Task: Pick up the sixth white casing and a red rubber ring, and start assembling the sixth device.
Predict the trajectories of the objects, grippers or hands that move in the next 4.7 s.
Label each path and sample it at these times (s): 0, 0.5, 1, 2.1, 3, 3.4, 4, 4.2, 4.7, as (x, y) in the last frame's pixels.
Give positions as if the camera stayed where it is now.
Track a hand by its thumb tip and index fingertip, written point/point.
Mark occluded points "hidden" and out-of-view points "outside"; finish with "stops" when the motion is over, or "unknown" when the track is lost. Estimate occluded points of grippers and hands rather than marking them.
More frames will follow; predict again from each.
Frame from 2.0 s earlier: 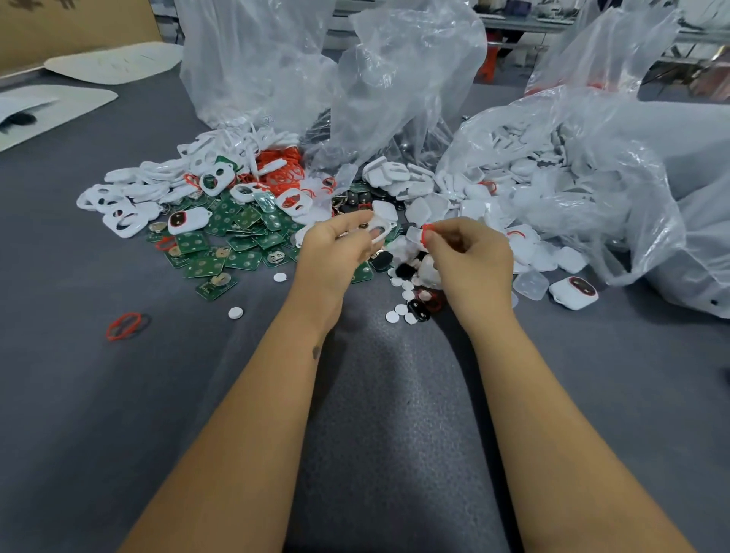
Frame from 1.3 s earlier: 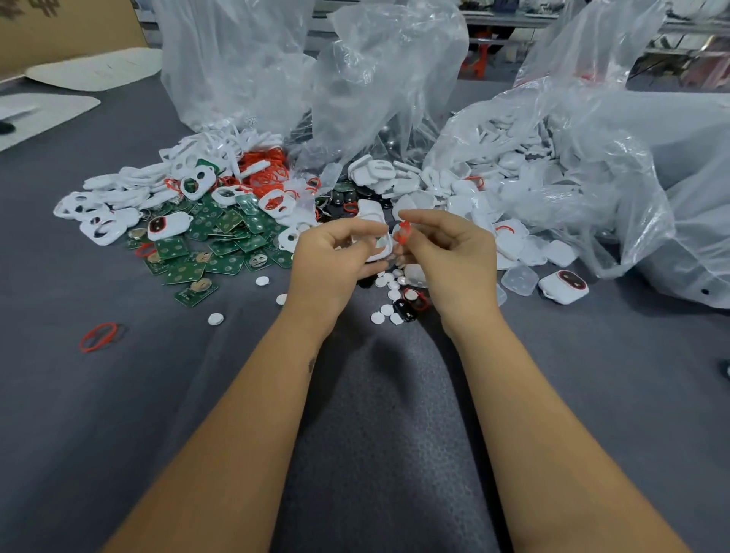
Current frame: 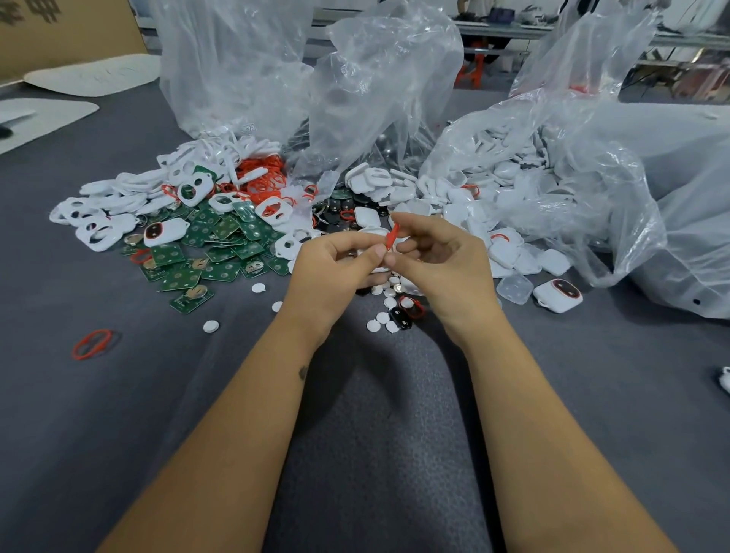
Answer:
white plastic casing: (376, 249) (360, 234) (336, 235) (369, 238) (373, 249) (370, 247) (357, 239) (358, 239) (364, 244)
red rubber ring: (392, 236) (390, 236) (414, 228) (384, 244) (389, 254) (385, 253) (376, 245) stops
left hand: (382, 248)/(392, 241) (388, 248)/(376, 224) (337, 213)/(339, 225) (368, 239)/(364, 242) (384, 262)/(390, 242) (378, 256)/(387, 246) (368, 245)/(376, 235) (370, 244)/(375, 230) (381, 250)/(377, 238)
right hand: (382, 259)/(392, 216) (390, 261)/(382, 229) (416, 247)/(387, 215) (381, 265)/(390, 232) (385, 259)/(381, 246) (372, 273)/(380, 247) (370, 259)/(370, 228) (382, 241)/(379, 234) (384, 249)/(382, 240)

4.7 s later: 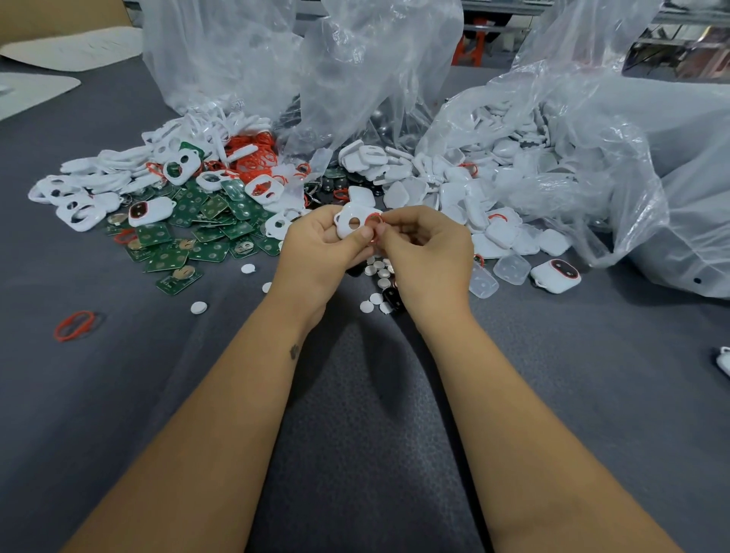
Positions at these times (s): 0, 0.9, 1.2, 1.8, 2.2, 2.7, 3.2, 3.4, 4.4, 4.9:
white plastic casing: (357, 222) (350, 226) (351, 226) (357, 230) (358, 226) (357, 226) (353, 222) (354, 224) (348, 227) (343, 228)
red rubber ring: (373, 223) (367, 230) (369, 233) (371, 235) (371, 232) (370, 232) (372, 228) (371, 230) (364, 231) (353, 230)
left hand: (375, 228)/(371, 216) (365, 234)/(372, 224) (366, 234)/(371, 223) (354, 224)/(373, 224) (351, 220)/(369, 224) (350, 220)/(368, 221) (365, 230)/(375, 221) (362, 233)/(371, 222) (369, 241)/(373, 233) (370, 245)/(369, 225)
right hand: (378, 228)/(375, 218) (364, 249)/(369, 229) (362, 246)/(360, 216) (369, 248)/(363, 227) (366, 240)/(365, 217) (368, 243)/(362, 220) (364, 241)/(366, 213) (361, 244)/(366, 222) (354, 247)/(351, 219) (351, 249)/(350, 224)

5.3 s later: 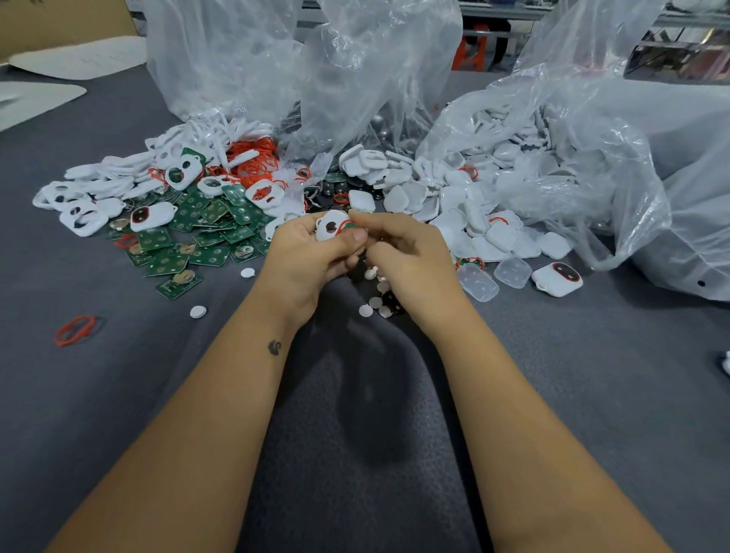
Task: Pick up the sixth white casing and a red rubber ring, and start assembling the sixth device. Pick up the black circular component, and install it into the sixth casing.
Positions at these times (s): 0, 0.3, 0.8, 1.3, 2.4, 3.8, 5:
white plastic casing: (334, 227) (345, 225) (355, 227) (360, 228) (358, 216) (265, 198) (286, 207)
red rubber ring: (344, 227) (356, 233) (363, 238) (369, 239) hidden hidden (297, 215)
left hand: (363, 235)/(359, 221) (375, 245)/(354, 214) (378, 255)/(370, 219) (367, 230)/(376, 220) (359, 212)/(382, 213) (269, 194)/(273, 194) (293, 200)/(299, 201)
right hand: (366, 248)/(345, 216) (371, 223)/(355, 220) (377, 230)/(368, 235) (377, 238)/(374, 239) (363, 249)/(359, 240) (342, 234)/(331, 224) (415, 235)/(412, 247)

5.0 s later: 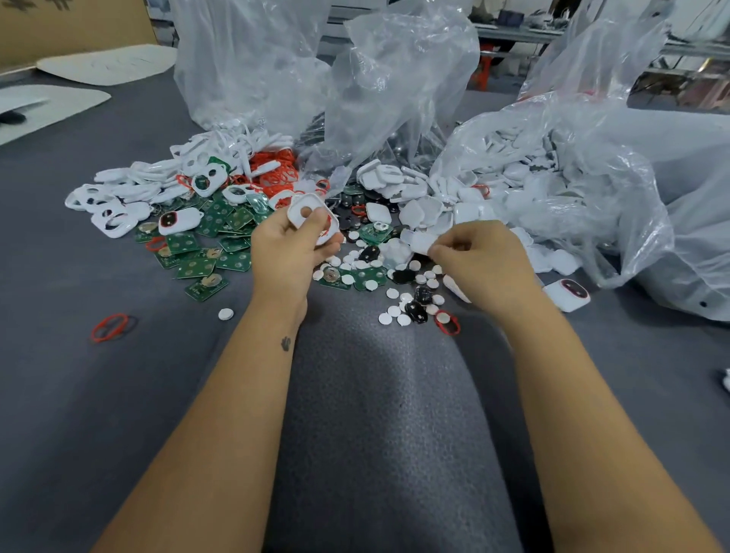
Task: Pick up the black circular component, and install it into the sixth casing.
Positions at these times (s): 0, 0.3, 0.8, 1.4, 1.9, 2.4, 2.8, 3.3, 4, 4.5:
white plastic casing: (313, 218) (347, 222) (358, 217) (366, 228) (371, 229) (372, 229) (384, 236) (392, 238) (397, 237) (378, 225)
red rubber ring: (323, 226) (353, 230) (365, 225) (372, 236) (380, 235) (379, 236) (388, 244) hidden hidden hidden
black oval component: (416, 311) (403, 298) (394, 284) (409, 233) (412, 235) (407, 235) (402, 248) (399, 250) (401, 247) (386, 233)
left hand: (319, 212)/(326, 213) (342, 217)/(353, 220) (353, 226)/(361, 217) (367, 221)/(375, 222) (378, 233)/(382, 223) (375, 242)/(380, 221) (375, 242)/(390, 250) (382, 239)/(395, 249) (394, 251)/(410, 242) (373, 240)/(391, 238)
right hand: (434, 249)/(431, 260) (401, 305)/(403, 290) (403, 282)/(393, 279) (420, 235)/(410, 227) (416, 247)/(414, 224) (411, 245)/(407, 231) (411, 248)/(409, 234) (410, 245)/(403, 241) (409, 239)/(407, 237) (403, 254)/(388, 238)

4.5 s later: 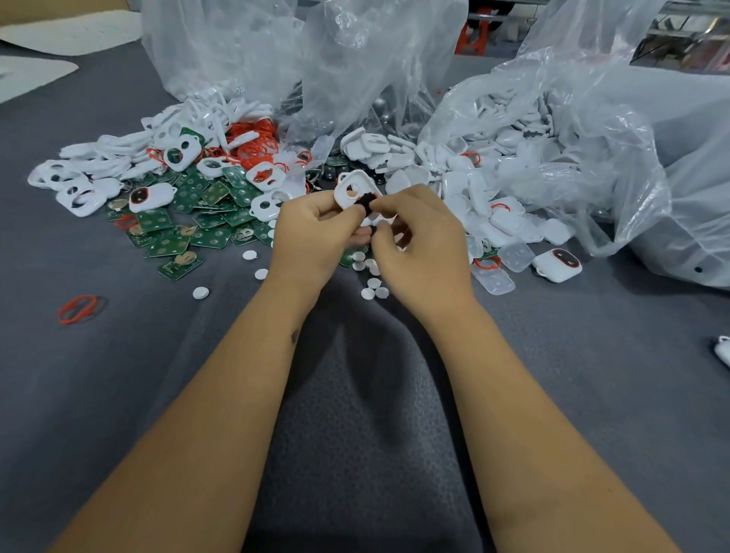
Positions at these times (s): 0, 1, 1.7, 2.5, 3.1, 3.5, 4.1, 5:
white plastic casing: (358, 195) (381, 192) (385, 190) (389, 189) (390, 190) (356, 190) (356, 195) (364, 200)
black oval component: (366, 203) (377, 206) (383, 203) (387, 201) (372, 200) (362, 200) (359, 208) (369, 209)
left hand: (354, 212)/(372, 208) (362, 194)/(374, 198) (369, 196)/(387, 181) (377, 215)/(387, 195) (366, 199)/(382, 199) (364, 206)/(370, 197) (359, 216)/(366, 199) (368, 210)/(378, 207)
right hand: (385, 225)/(369, 208) (389, 208)/(382, 208) (393, 207)/(386, 188) (400, 200)/(390, 202) (393, 204)/(392, 203) (385, 231)/(359, 201) (398, 232)/(370, 212) (412, 206)/(411, 187)

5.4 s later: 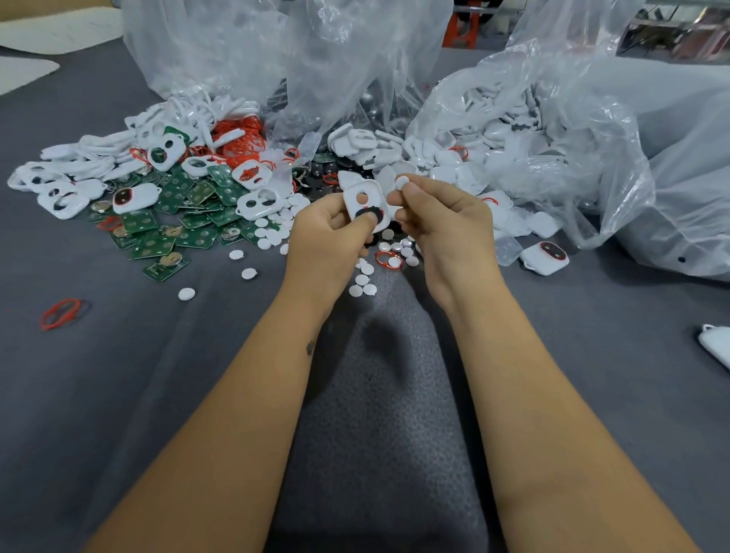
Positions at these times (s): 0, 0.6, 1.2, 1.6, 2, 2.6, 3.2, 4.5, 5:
white plastic casing: (366, 204) (370, 209) (375, 215) (376, 216) (375, 214) (373, 212) (381, 212) (366, 222) (363, 209)
black oval component: (370, 214) (373, 219) (374, 225) (376, 227) (376, 227) (376, 225) (377, 225) (378, 233) (370, 212)
small white round button: (401, 182) (402, 193) (384, 206) (382, 211) (380, 210) (378, 208) hidden hidden hidden
left hand: (372, 213)/(379, 205) (374, 220)/(388, 205) (378, 222)/(397, 224) (384, 223)/(405, 226) (377, 226)/(398, 221) (376, 223)/(396, 211) (377, 225)/(401, 210) (380, 229)/(388, 219) (361, 220)/(379, 209)
right hand: (404, 191)/(398, 183) (400, 204)/(400, 180) (391, 209)/(385, 199) (385, 211)/(381, 206) (383, 208)/(379, 202) (386, 206)/(382, 201) (384, 209)/(404, 196) (393, 227)/(359, 210) (477, 212)/(457, 189)

